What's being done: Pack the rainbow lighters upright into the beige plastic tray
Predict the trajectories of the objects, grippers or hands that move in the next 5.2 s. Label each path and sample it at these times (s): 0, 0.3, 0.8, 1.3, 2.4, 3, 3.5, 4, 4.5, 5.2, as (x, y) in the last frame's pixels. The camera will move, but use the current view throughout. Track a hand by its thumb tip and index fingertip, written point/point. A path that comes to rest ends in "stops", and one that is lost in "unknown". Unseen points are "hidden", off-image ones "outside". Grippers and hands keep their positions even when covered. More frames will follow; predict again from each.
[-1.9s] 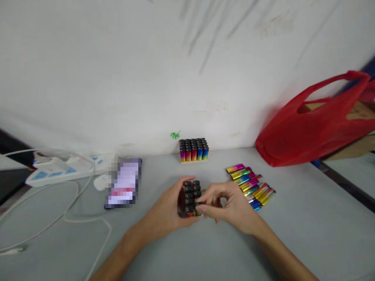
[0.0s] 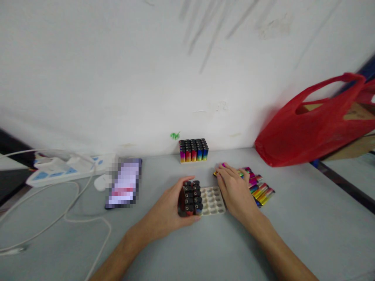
magenta rainbow lighter: (221, 169) (212, 177) (211, 178) (208, 183) (223, 183) (222, 184) (222, 185) (217, 182) (204, 186) (204, 187)
left hand: (198, 217)/(197, 180) (198, 218)/(197, 180) (198, 219)/(197, 180) (196, 223)/(198, 181) (200, 227)/(197, 179) stops
right hand: (219, 175)/(213, 172) (213, 178)/(206, 179) (211, 181)/(207, 182) (211, 185)/(203, 181) (220, 168)/(226, 191) (217, 172)/(226, 192) (216, 173)/(226, 193) (217, 169)/(211, 182) (203, 180)/(201, 181) (206, 184)/(200, 183)

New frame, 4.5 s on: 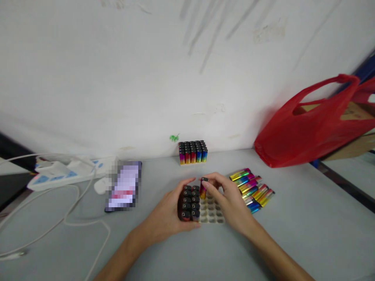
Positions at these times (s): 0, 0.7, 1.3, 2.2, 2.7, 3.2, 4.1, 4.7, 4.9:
green and gold lighter: (240, 174) (240, 174) (240, 174) (236, 176) (214, 175) (215, 176) (225, 181) (222, 182) (222, 181)
right hand: (203, 182)/(200, 183) (206, 186)/(200, 185) (205, 187)/(202, 186) (231, 177)/(237, 171) (208, 182)/(211, 169) (213, 174)/(215, 158) (224, 165)/(229, 191) (220, 167)/(220, 189) (225, 164)/(223, 193)

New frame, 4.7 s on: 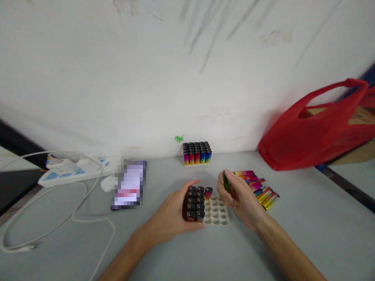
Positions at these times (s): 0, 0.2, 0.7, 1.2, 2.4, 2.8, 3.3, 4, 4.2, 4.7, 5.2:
green and gold lighter: (227, 183) (227, 183) (232, 183) (228, 182) (226, 182) (220, 193) (209, 198) stops
magenta rainbow lighter: (244, 173) (244, 173) (244, 173) (244, 173) (244, 173) (244, 173) (244, 173) (243, 173) (242, 173) (218, 179) (216, 183)
right hand: (226, 169)/(225, 190) (230, 165)/(228, 195) (227, 172)/(236, 192) (225, 171)/(232, 193) (226, 167)/(218, 179) (215, 185)/(215, 191) (205, 198)/(204, 194) (230, 175)/(233, 168) (229, 178)/(236, 171) (217, 182)/(213, 184) (218, 185)/(212, 176)

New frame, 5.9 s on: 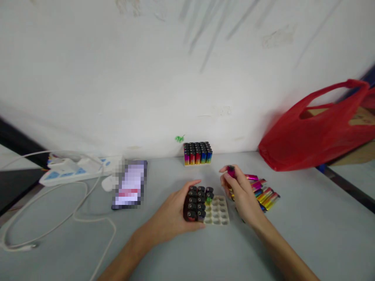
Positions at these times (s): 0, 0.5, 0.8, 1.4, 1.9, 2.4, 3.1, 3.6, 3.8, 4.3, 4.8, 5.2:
magenta rainbow lighter: (231, 176) (232, 181) (235, 181) (231, 183) (231, 183) stops
right hand: (223, 172)/(221, 173) (231, 166)/(234, 190) (230, 169)/(239, 192) (227, 171)/(235, 193) (226, 173)/(234, 193) (226, 172)/(234, 193) (226, 170)/(233, 193) (226, 170)/(233, 194) (226, 170)/(233, 193) (226, 169)/(231, 193) (225, 169)/(230, 194) (226, 170)/(227, 191)

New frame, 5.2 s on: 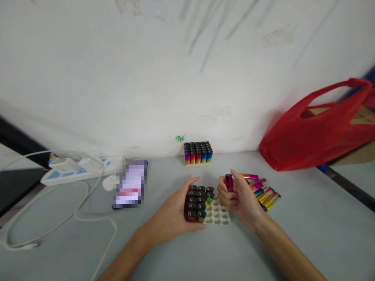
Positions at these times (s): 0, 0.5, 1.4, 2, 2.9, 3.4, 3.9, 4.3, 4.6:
magenta rainbow lighter: (229, 183) (229, 184) (226, 184) (229, 184) (227, 181) (219, 197) (212, 201) stops
right hand: (226, 169)/(228, 191) (225, 175)/(233, 194) (224, 170)/(226, 192) (227, 170)/(233, 194) (229, 171)/(220, 181) (216, 186)/(212, 193) (208, 206)/(205, 199) stops

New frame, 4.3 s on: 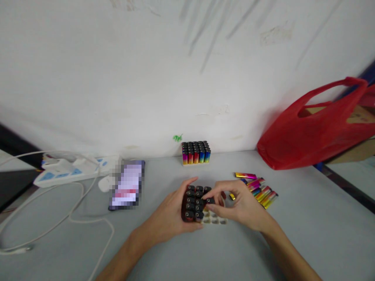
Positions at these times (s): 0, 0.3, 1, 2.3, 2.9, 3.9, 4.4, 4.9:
blue rainbow lighter: hidden hidden hidden (226, 173) (227, 177) (232, 181) stops
right hand: (205, 208)/(203, 202) (205, 208)/(202, 200) (212, 186)/(208, 187) (222, 178)/(226, 165) (224, 168)/(218, 170) (228, 172)/(237, 191) stops

